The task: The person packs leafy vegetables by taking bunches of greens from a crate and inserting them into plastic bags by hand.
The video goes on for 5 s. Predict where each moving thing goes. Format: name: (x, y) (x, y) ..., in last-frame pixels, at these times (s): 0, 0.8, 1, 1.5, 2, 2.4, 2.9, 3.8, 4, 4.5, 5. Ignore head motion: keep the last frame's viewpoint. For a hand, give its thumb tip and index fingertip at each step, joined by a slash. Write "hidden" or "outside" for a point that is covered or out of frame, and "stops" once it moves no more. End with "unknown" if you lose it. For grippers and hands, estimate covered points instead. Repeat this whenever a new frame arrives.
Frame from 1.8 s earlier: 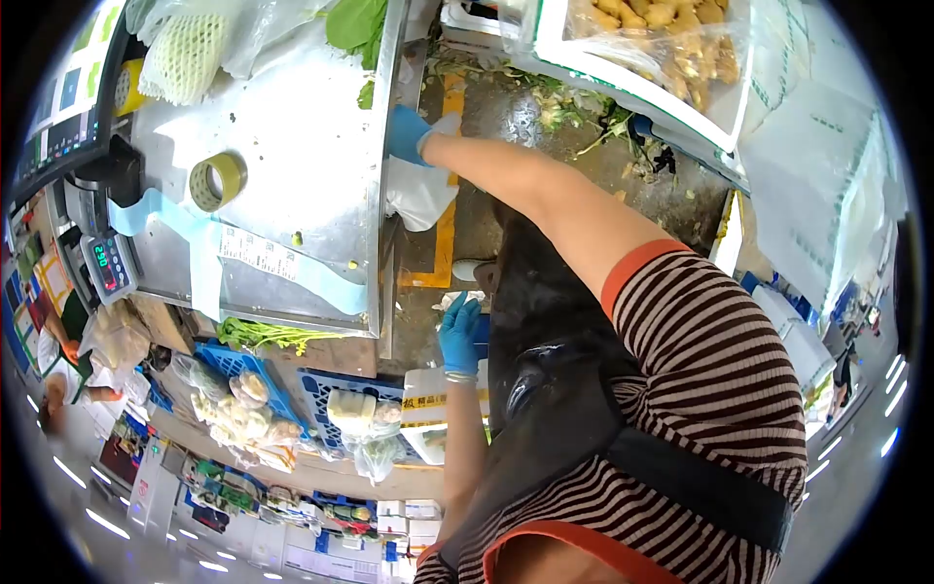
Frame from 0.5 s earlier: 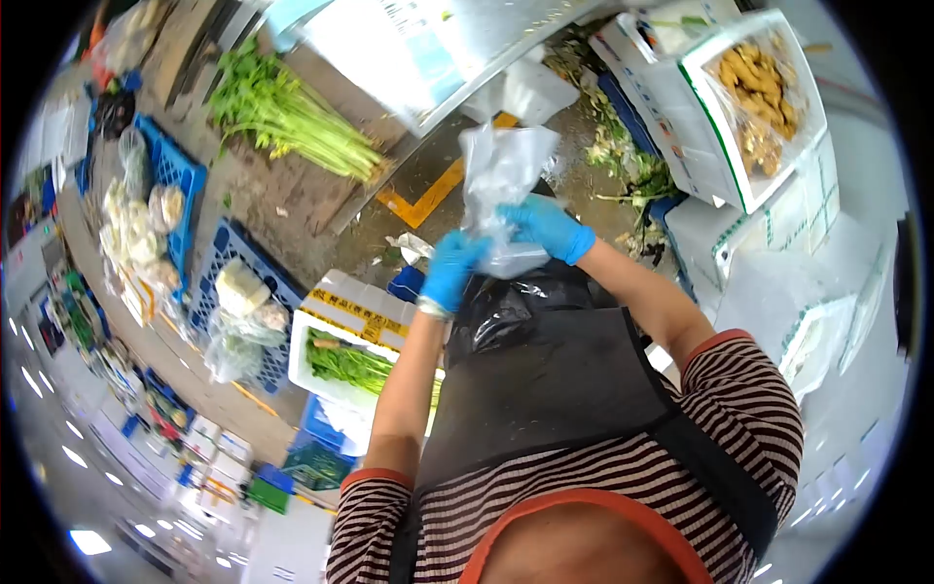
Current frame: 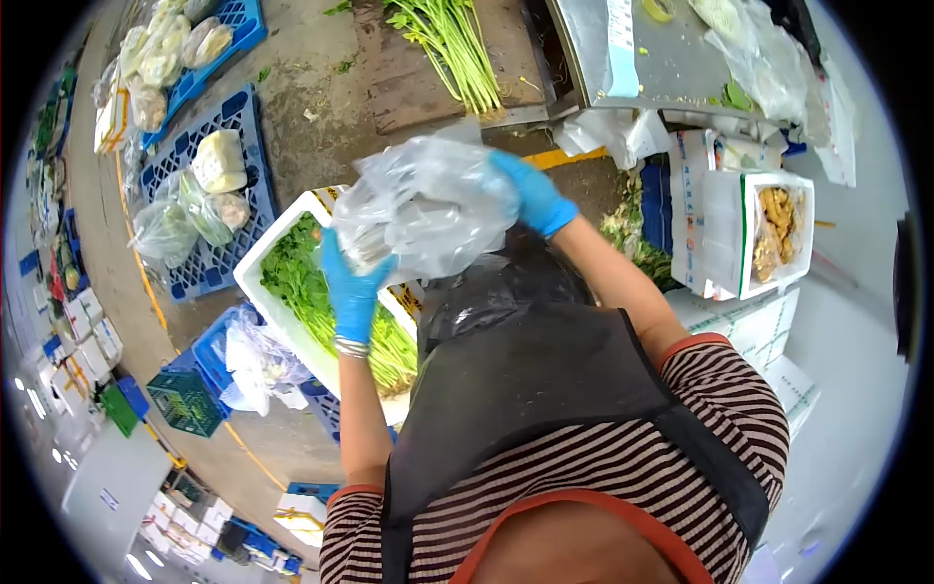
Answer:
clear plastic bag: (426, 204) (362, 180) (358, 167) (349, 148) (341, 143) (344, 171) (336, 132) (379, 128) (382, 119) (388, 144) (426, 119)
bunch of celery: (450, 44) (423, 14) (433, 21) (404, 11) (370, 59) (244, 29) (306, 153) (369, 103) (374, 91) (364, 137) (442, 104)
left hand: (383, 254)/(339, 228) (301, 147)/(312, 147) (290, 134)/(296, 138) (276, 117)/(278, 116) (266, 131)/(270, 125) (209, 113)/(226, 106) (191, 170)/(197, 163) (254, 147)/(264, 141) (300, 114)/(294, 78) (325, 133)/(334, 140) (341, 123)/(326, 78)
right hand: (495, 165)/(481, 164) (421, 67)/(461, 41) (440, 64)/(456, 53) (394, 17)/(386, 20) (340, 56)/(332, 64) (220, 72)/(219, 61) (357, 85)/(366, 83) (433, 62)/(435, 72) (352, 87)/(340, 87) (377, 44)/(379, 41) (339, 117)/(328, 113)

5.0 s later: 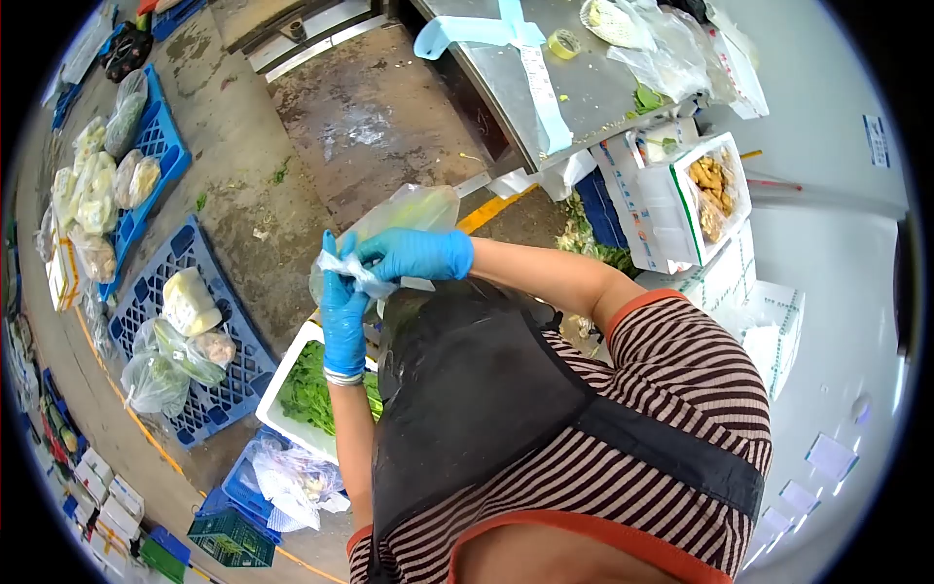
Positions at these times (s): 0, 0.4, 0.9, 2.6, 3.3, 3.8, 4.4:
clear plastic bag: (397, 226) (384, 246) (357, 119) (360, 132) (360, 132) (360, 132) (352, 137)
bunch of celery: (409, 209) (383, 233) (343, 109) (344, 120) (344, 120) (344, 120) (329, 120)
light blue label backing strip: (522, 36) (522, 36) (522, 36) (513, 57) (518, 23) (530, 39) (432, 38)
white printed label sticker: hidden hidden hidden (496, 98) (548, 14) (559, 70) hidden
left hand: (369, 280)/(333, 237) (403, 257)/(387, 254) (383, 148)/(383, 146) (495, 108)/(483, 112) (558, 46)/(538, 23) (554, 90)/(552, 93) (374, 179)/(363, 157)
right hand: (366, 275)/(348, 272) (382, 147)/(377, 148) (427, 117)/(404, 102) (534, 53)/(532, 46) outside (568, 68)/(557, 64) (371, 82)/(358, 79)

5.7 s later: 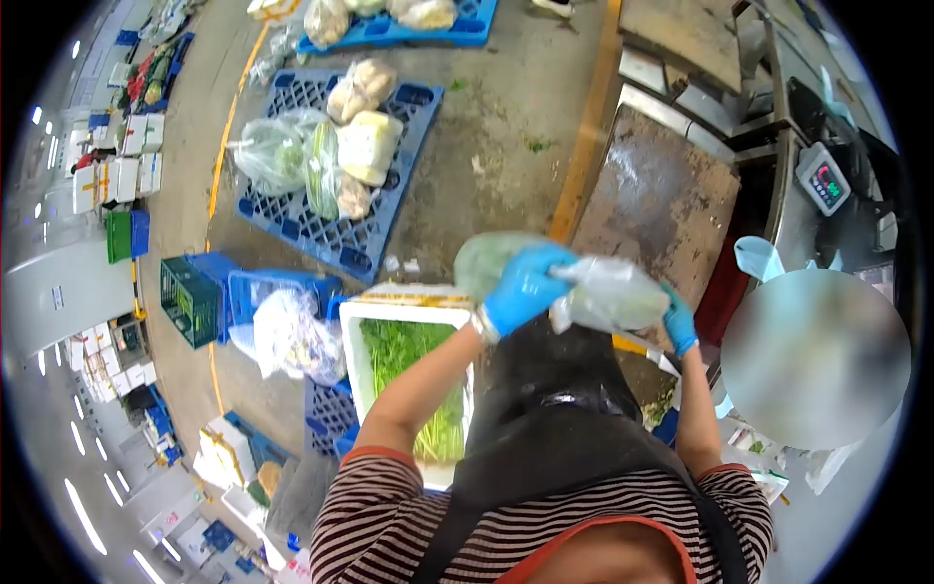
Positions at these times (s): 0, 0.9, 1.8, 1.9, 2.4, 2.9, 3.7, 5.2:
clear plastic bag: (572, 285) (534, 356) outside outside stops
bunch of celery: (547, 263) (530, 331) outside outside stops
clear plastic bag: hidden hidden hidden hidden hidden (713, 416) (695, 409) (574, 443)
left hand: (573, 285)/(576, 267) (547, 401)/(548, 398) outside (455, 45)/(444, 40) (625, 305)/(624, 301) (728, 378)/(709, 368) (722, 374)/(705, 364) (501, 451)/(508, 444)
right hand: (662, 301)/(664, 283) (617, 328)/(615, 322) (633, 384)/(628, 384) (630, 390)/(625, 391) (640, 408)/(636, 401) (694, 445)/(689, 442) (697, 426)/(696, 425) (627, 468)/(624, 457)

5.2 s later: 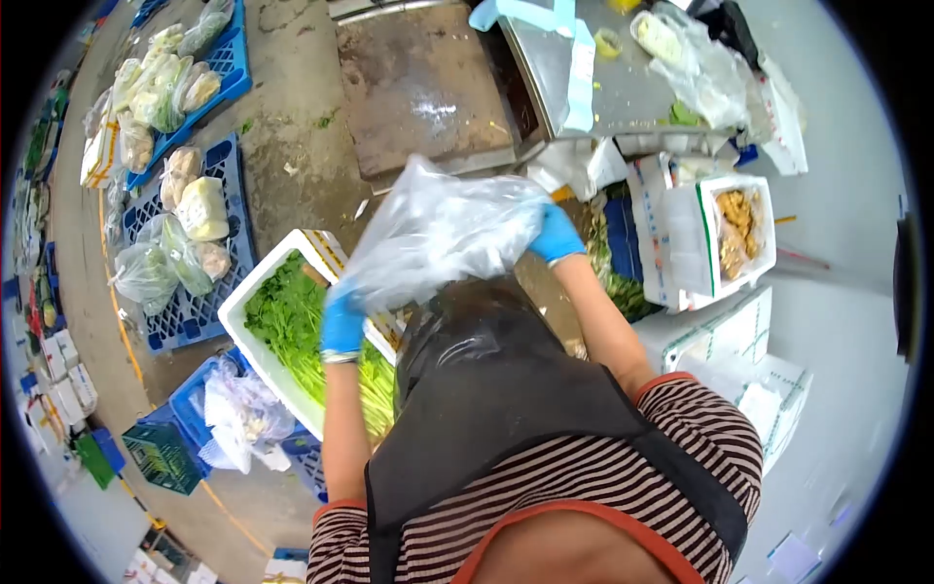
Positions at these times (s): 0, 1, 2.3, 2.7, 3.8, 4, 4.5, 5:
clear plastic bag: (438, 234) (392, 21) (393, 121) stops
bunch of celery: hidden hidden hidden hidden (370, 373) (373, 372) (367, 367) (340, 390)
left hand: (371, 296)/(376, 286) (293, 77)/(288, 54) (412, 389)/(394, 398) (385, 419)/(374, 427) (385, 417)/(378, 427) (388, 415)/(377, 427) (398, 416)/(386, 420) (400, 402)/(388, 417)
right hand: (518, 212)/(504, 206) outside (351, 346)/(344, 338) (349, 340)/(355, 331) (343, 338)/(349, 335) (342, 338)/(349, 335) (346, 347)/(353, 337) (355, 406)/(368, 407)

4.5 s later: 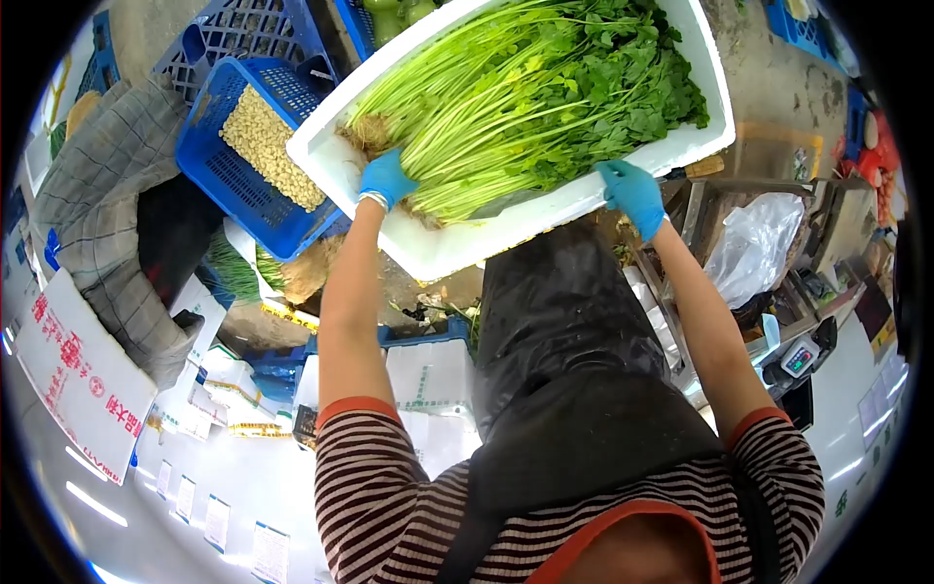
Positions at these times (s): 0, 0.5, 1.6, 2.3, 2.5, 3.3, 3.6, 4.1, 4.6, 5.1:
bunch of celery: (504, 139) (528, 145) (553, 178) (585, 172) (639, 226) (635, 223) (656, 228) (657, 225) (757, 272) (776, 286)
left hand: (420, 187)/(400, 158) (520, 270)/(481, 237) (487, 193)/(494, 198) (580, 277)/(529, 205) (601, 371)/(565, 318) (632, 312)/(623, 286) (662, 317)/(644, 282) (656, 218)/(627, 207) (736, 299)/(732, 271) (768, 248)/(768, 240)
right hand: (596, 168)/(598, 170) (514, 193)/(490, 192) (550, 204)/(527, 200) (549, 187)/(532, 186) (612, 314)/(580, 277) (657, 215)/(603, 204) (689, 241)/(632, 225) (660, 253)/(631, 251) (752, 336)/(726, 300) (764, 352)/(741, 317)

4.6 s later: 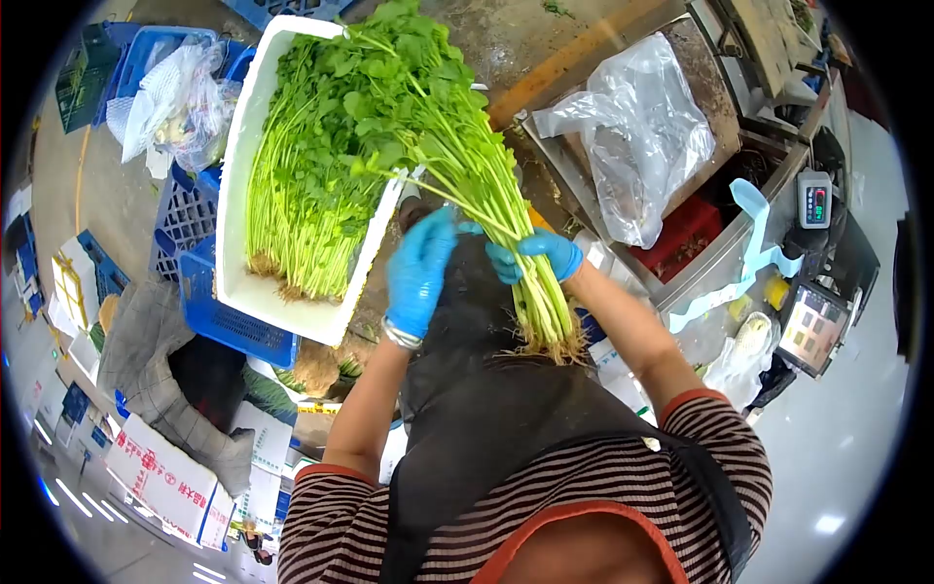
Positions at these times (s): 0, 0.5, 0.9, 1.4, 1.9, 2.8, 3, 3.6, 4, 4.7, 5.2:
clear plastic bag: (635, 131) (635, 131) (635, 131) (635, 131) (635, 131) (635, 131) (649, 133) (637, 93) (632, 99) (609, 141) (609, 141)
bunch of celery: (470, 175) (518, 162) (518, 165) (513, 173) (508, 179) (520, 105) (462, 120) (532, 135) (536, 88) (638, 92) (638, 92)
left hand: (440, 229)/(434, 203) (470, 140)/(464, 133) (469, 136)/(466, 124) (459, 161)/(454, 139) (476, 161)/(468, 150) (576, 154)/(570, 110) (601, 118)/(597, 114) (583, 123)/(577, 113) (576, 111)/(574, 100) (511, 140)/(492, 92) (313, 293)/(297, 276)
right hand: (526, 244)/(472, 231) (595, 246)/(526, 229) (598, 246)/(527, 231) (577, 239)/(510, 227) (559, 251)/(500, 235) (606, 228)/(596, 179) (603, 191)/(612, 139) (641, 134)/(634, 115) (651, 97)/(642, 89) (603, 201)/(609, 191) (448, 270)/(444, 236)

